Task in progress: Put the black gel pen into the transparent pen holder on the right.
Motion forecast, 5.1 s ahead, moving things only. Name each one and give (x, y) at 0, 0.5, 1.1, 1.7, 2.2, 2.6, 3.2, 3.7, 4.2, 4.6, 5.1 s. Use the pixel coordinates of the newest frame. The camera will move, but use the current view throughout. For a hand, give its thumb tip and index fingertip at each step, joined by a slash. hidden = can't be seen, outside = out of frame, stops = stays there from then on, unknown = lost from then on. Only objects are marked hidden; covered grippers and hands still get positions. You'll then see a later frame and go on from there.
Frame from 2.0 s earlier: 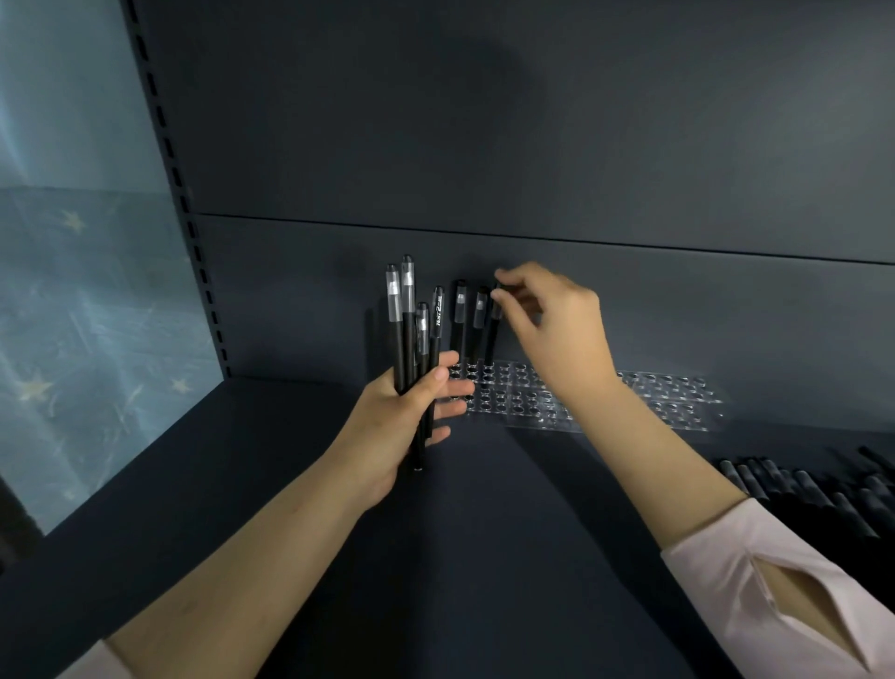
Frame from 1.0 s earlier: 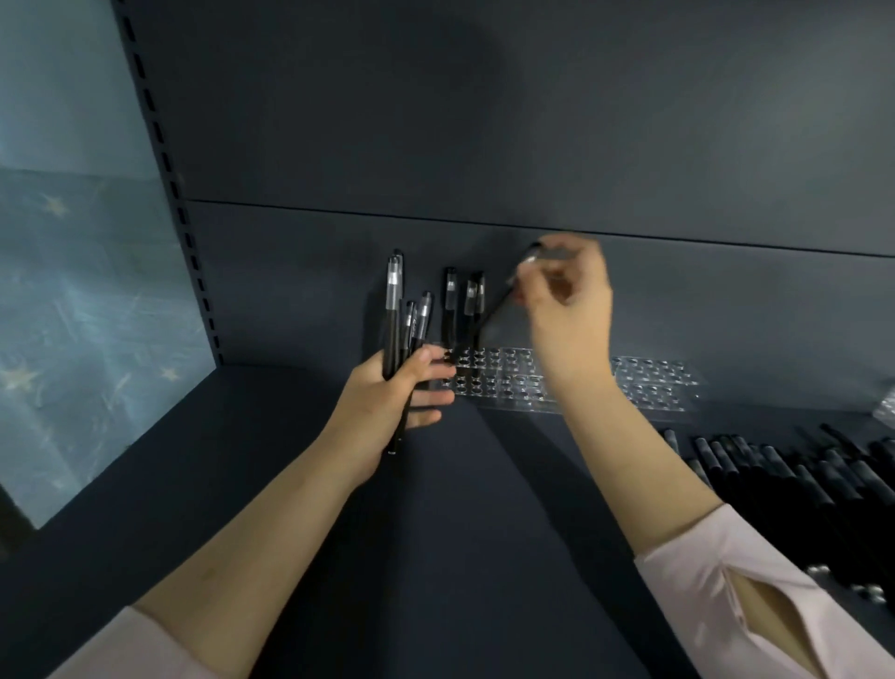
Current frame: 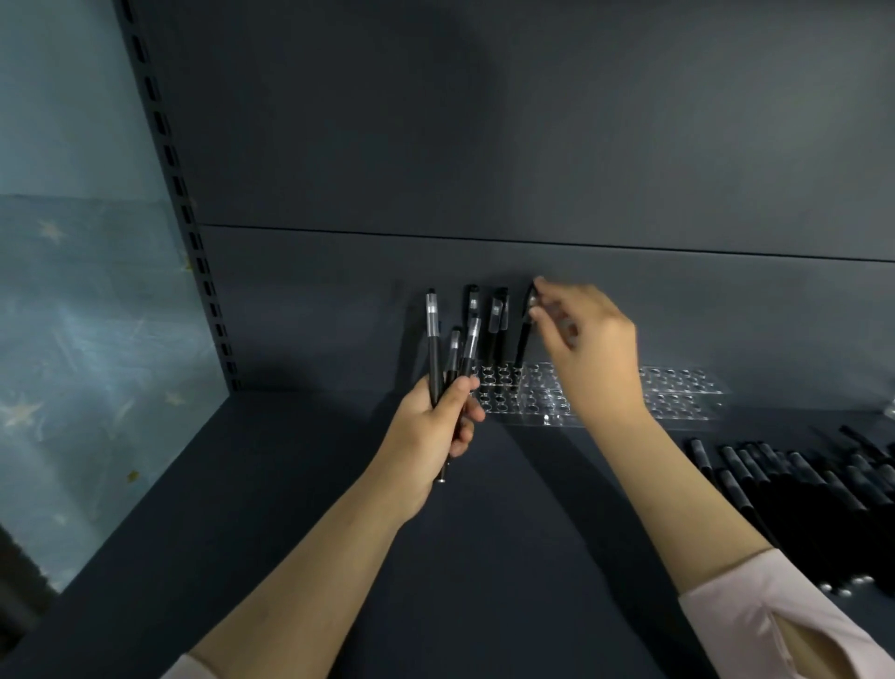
black gel pen: hidden (497, 335) (604, 323) (591, 324) (550, 328) stops
black gel pen: hidden hidden hidden hidden hidden hidden (573, 360) (614, 329) (583, 332) (574, 334) (583, 329)
bunch of black gel pens: (447, 370) (463, 368) (460, 376) (476, 373) (465, 370) (476, 368) (485, 365) (482, 366) (482, 367) (485, 364) hidden
left hand: (464, 378)/(479, 381) (478, 375)/(494, 384) (474, 381)/(495, 396) (480, 380)/(490, 396) (470, 382)/(486, 383) (480, 379)/(501, 386) (486, 387)/(505, 392) (478, 387)/(499, 397) (477, 387)/(498, 398) (480, 384)/(495, 397) (494, 387)/(511, 386)
right hand: (539, 311)/(539, 277) (510, 333)/(506, 301) (636, 294)/(652, 276) (604, 302)/(610, 271) (569, 333)/(556, 278) (532, 327)/(526, 296) (590, 303)/(598, 294) (612, 292)/(614, 291) (580, 315)/(584, 271) (554, 322)/(552, 284) (563, 310)/(590, 293)

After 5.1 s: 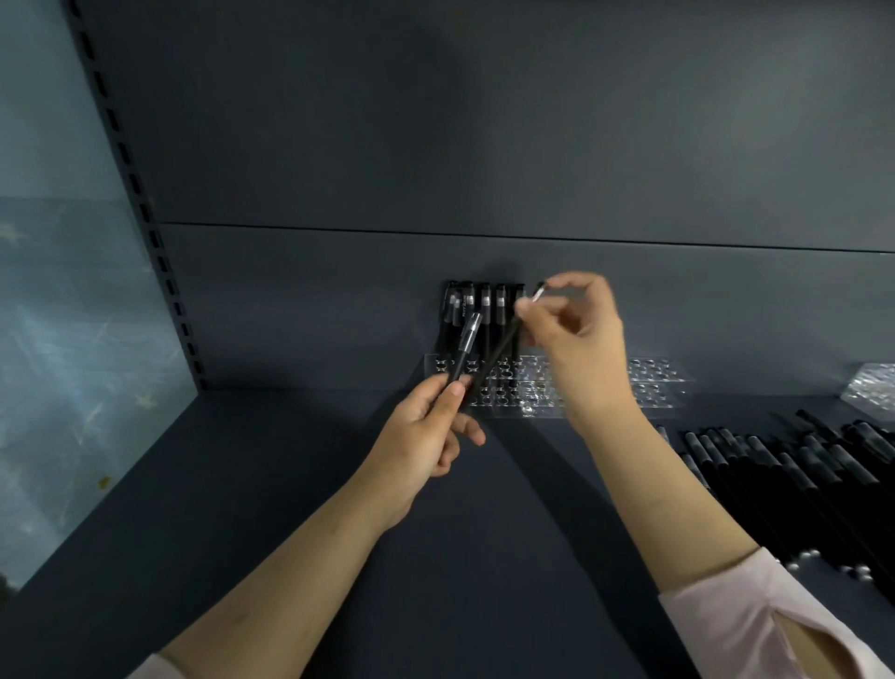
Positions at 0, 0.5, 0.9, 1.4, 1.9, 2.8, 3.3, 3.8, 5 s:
black gel pen: (505, 343) (565, 323) (559, 322) (528, 314) (526, 315) (535, 321) stops
black gel pen: (460, 358) (460, 361) (461, 359) (460, 360) (462, 361) (464, 361) (480, 357) (586, 306) (543, 326)
left hand: (458, 381)/(476, 380) (456, 382)/(480, 381) (456, 382)/(482, 382) (451, 381)/(476, 385) (451, 381)/(478, 384) (454, 381)/(479, 385) (464, 381)/(481, 390) (508, 412)/(498, 359) (598, 457)/(582, 410)
right hand: (523, 303)/(548, 286) (579, 288)/(610, 286) (569, 291)/(587, 284) (552, 317)/(551, 293) (530, 317)/(540, 286) (541, 322)/(539, 278) (511, 326)/(506, 312) (627, 280)/(640, 258) (665, 409)/(648, 390)

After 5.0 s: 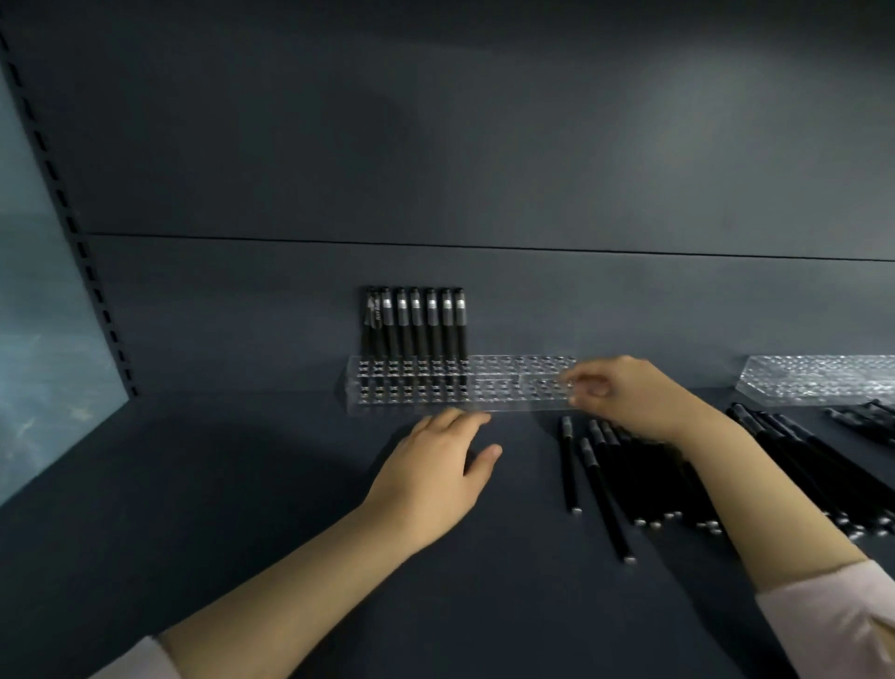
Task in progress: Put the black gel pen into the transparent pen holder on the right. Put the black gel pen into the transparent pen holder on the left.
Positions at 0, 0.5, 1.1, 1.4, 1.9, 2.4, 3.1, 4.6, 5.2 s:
bunch of black gel pens: hidden hidden (642, 460) (650, 446) (658, 454) (653, 446) (552, 427) (432, 415) (441, 408)
black gel pen: hidden hidden hidden hidden hidden hidden (728, 422) (506, 303) (499, 300)
left hand: (498, 439)/(491, 400) (701, 456)/(586, 434) (683, 459)/(594, 438) (686, 460)/(619, 445) (697, 471)/(666, 470) (677, 461)/(655, 449) (582, 410)/(581, 409) (459, 385)/(459, 389) (470, 379)/(478, 383)
right hand: (568, 398)/(556, 382) (656, 429)/(634, 413) (669, 401)/(652, 402) (666, 403)/(651, 406) (667, 398)/(650, 401) (674, 385)/(658, 388) (579, 363)/(585, 349) (492, 287)/(506, 287) (504, 333)/(496, 339)

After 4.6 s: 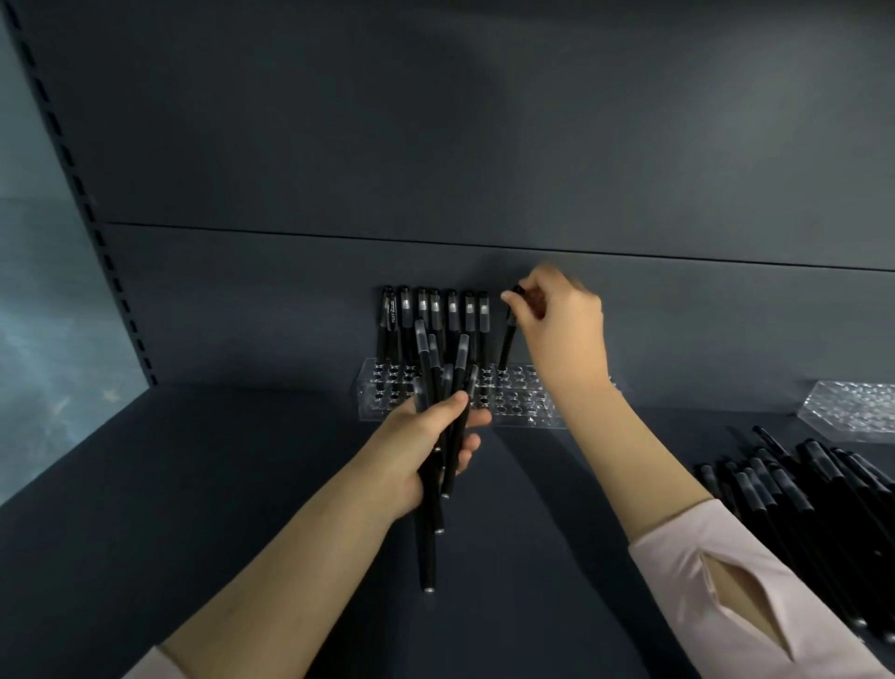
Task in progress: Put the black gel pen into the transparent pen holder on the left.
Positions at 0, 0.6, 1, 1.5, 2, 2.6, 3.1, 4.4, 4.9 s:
bunch of black gel pens: (438, 427) (447, 422) (462, 434) (446, 433) (449, 435) (454, 425) (459, 430) stops
black gel pen: hidden (465, 423) (487, 440) (538, 363) (558, 338) (518, 324) (532, 330) stops
black gel pen: hidden hidden hidden hidden hidden hidden (497, 379) (536, 332) (537, 332)
left hand: (469, 397)/(469, 400) (481, 392)/(489, 396) (501, 409)/(512, 414) (470, 392)/(478, 400) (472, 388)/(477, 412) (472, 388)/(481, 390) (491, 388)/(497, 393) (481, 387)/(498, 395) (502, 386)/(518, 397)
right hand: (513, 290)/(528, 291) (523, 342)/(514, 347) (520, 368)/(516, 364) (604, 321)/(608, 319) (590, 291)/(589, 292) (518, 341)/(516, 289) (516, 336)/(521, 318) (543, 324)/(537, 302) (523, 333)/(534, 312)

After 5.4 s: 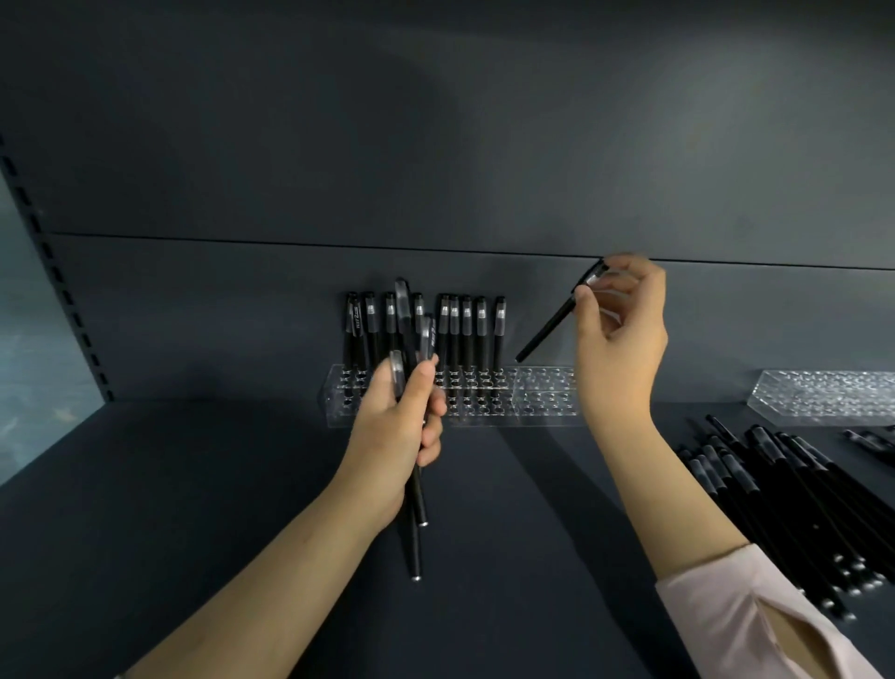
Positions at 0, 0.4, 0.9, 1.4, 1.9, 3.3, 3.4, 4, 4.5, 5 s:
bunch of black gel pens: (413, 413) (419, 365) (423, 361) (433, 378) (429, 421) (443, 447) (439, 444) (430, 456) (422, 445) (423, 438)
black gel pen: (561, 312) (552, 317) (540, 325) (529, 332) (518, 337) (523, 332) stops
black gel pen: hidden hidden hidden hidden hidden (571, 326) (568, 324) (558, 329) (542, 338) (548, 329)
black gel pen: hidden hidden hidden hidden hidden (531, 443) (522, 444) (484, 439) (493, 414) (491, 396)
left hand: (428, 360)/(437, 359) (445, 348)/(451, 359) (462, 363)/(450, 367) (468, 384)/(451, 375) (461, 413)/(458, 420) (466, 403)/(468, 416) (473, 407)/(465, 418) (467, 429)/(459, 432) (456, 416)/(461, 425) (448, 403)/(454, 411)
right hand: (588, 287)/(609, 261) (574, 295)/(586, 268) (558, 306)/(563, 282) (545, 319)/(542, 288) (528, 335)/(514, 291) (596, 296)/(595, 283) (598, 296)/(594, 282) (578, 294)/(584, 272) (556, 312)/(545, 295) (515, 343)/(514, 336)

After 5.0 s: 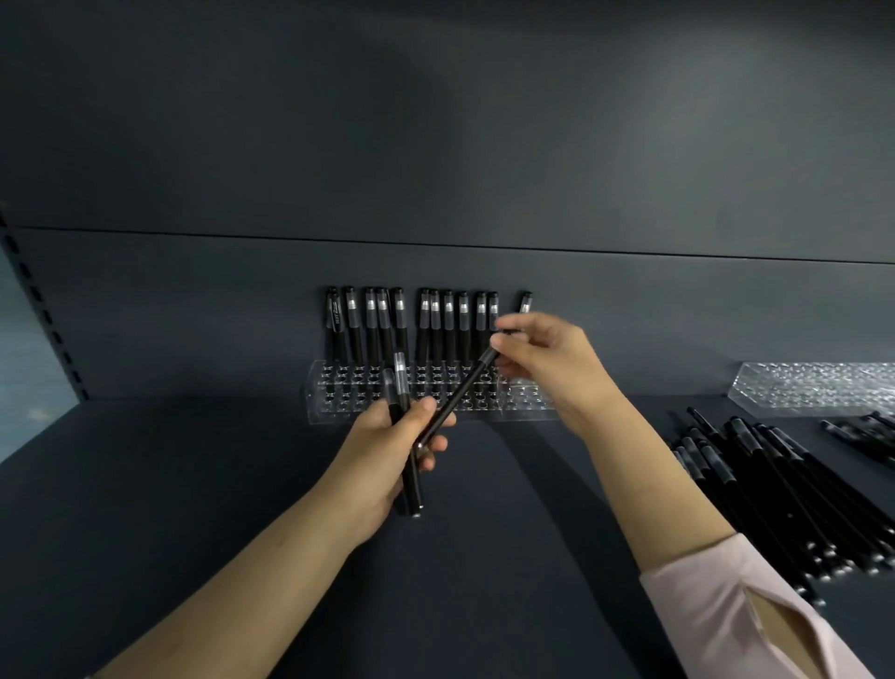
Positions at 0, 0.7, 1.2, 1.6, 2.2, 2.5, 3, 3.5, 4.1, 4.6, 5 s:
bunch of black gel pens: (404, 434) (423, 435) (425, 437) (423, 432) hidden hidden hidden hidden hidden hidden hidden
black gel pen: (463, 391) (567, 322) (525, 323) stops
black gel pen: hidden hidden hidden hidden (455, 393) (564, 318) (557, 327) (542, 329) stops
black gel pen: hidden hidden hidden hidden (431, 418) (430, 416) (433, 416) (445, 396) (484, 358) (579, 321) (550, 326)
left hand: (430, 398)/(436, 407) (439, 399)/(452, 406) (443, 402)/(456, 407) (428, 409)/(437, 416) (442, 401)/(456, 398) (430, 403)/(449, 407) (439, 415)/(443, 411) (443, 408)/(451, 397) (459, 410)/(462, 371) (449, 435)/(442, 374) (449, 430)/(437, 370)
right hand: (496, 337)/(496, 330) (594, 291)/(591, 274) (521, 331)/(526, 284) (534, 320)/(537, 276) (473, 349)/(476, 338) (602, 290)/(610, 277) (584, 301)/(581, 284) (545, 313)/(538, 288) (520, 307)/(516, 293) (608, 289)/(601, 266) (565, 310)/(563, 301)

